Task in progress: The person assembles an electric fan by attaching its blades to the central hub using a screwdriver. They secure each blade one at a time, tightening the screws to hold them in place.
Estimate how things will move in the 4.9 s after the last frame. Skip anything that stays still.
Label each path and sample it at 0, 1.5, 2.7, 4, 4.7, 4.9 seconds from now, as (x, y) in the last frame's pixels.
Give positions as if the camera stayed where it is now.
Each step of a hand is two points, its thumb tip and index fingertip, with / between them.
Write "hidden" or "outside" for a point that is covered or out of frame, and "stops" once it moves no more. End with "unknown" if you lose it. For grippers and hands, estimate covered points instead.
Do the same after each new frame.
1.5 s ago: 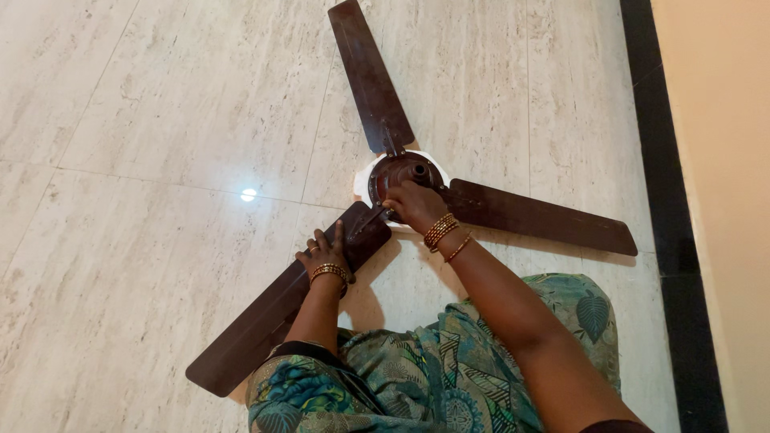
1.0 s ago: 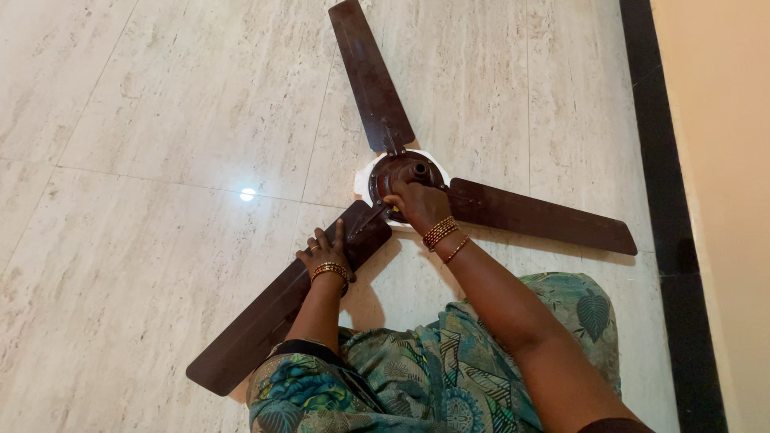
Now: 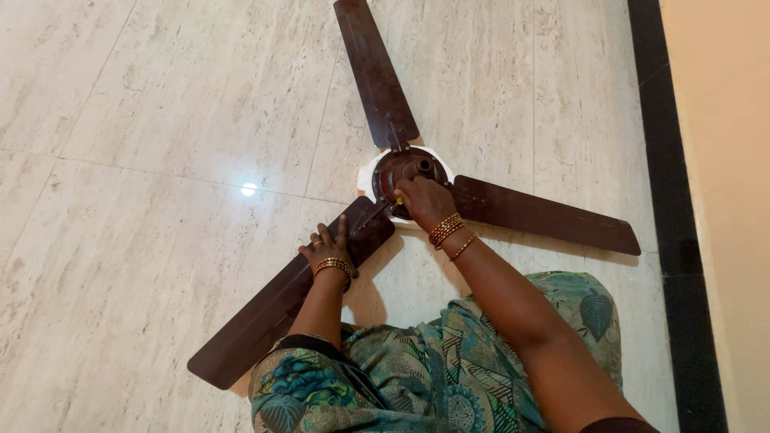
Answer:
yellow-handled screwdriver: (399, 201) (399, 201) (394, 188) (390, 193) stops
right hand: (399, 194)/(404, 192) (396, 194)/(411, 194) (399, 188)/(403, 184) (392, 192)/(391, 188) (382, 190)/(388, 184) (389, 186)/(385, 183)

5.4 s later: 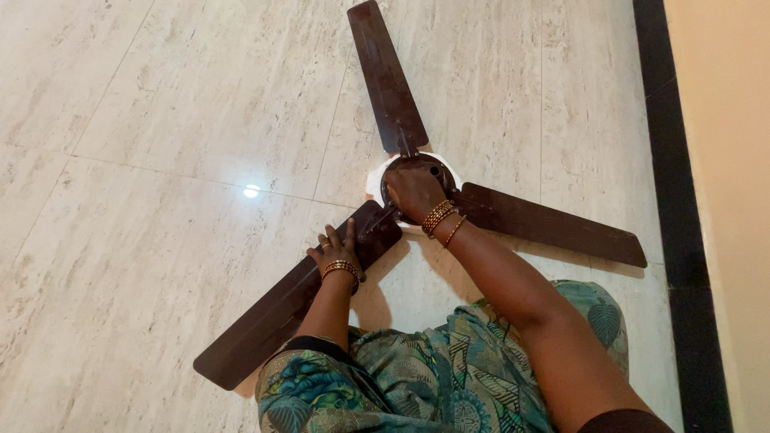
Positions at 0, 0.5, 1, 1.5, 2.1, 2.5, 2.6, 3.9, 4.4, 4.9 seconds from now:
right hand: (388, 186)/(391, 183) (392, 195)/(407, 195) (388, 190)/(394, 191) (386, 185)/(403, 186) (388, 199)/(387, 195) (391, 179)/(399, 179) (391, 181)/(394, 179) (396, 195)/(398, 191) (391, 189)/(396, 186) (389, 196)/(413, 197)

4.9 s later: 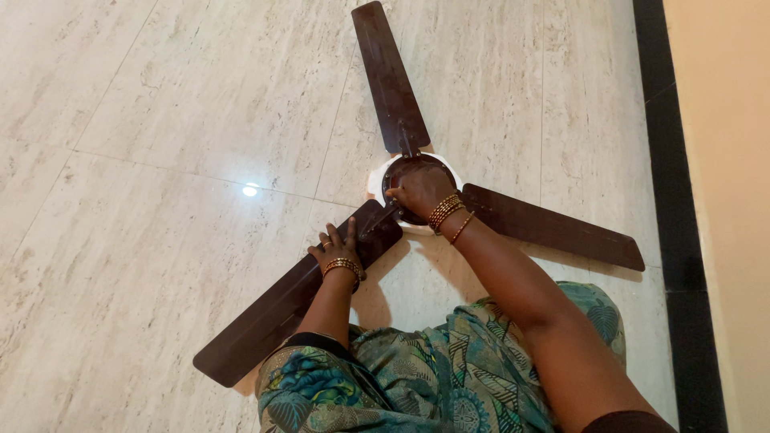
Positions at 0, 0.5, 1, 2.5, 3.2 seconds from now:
yellow-handled screwdriver: (393, 198) (394, 199) (395, 197) (398, 189) (411, 206)
right hand: (390, 196)/(414, 197) (391, 192)/(397, 192) (392, 191)/(410, 196) (399, 185)/(408, 183) (417, 203)/(411, 203)

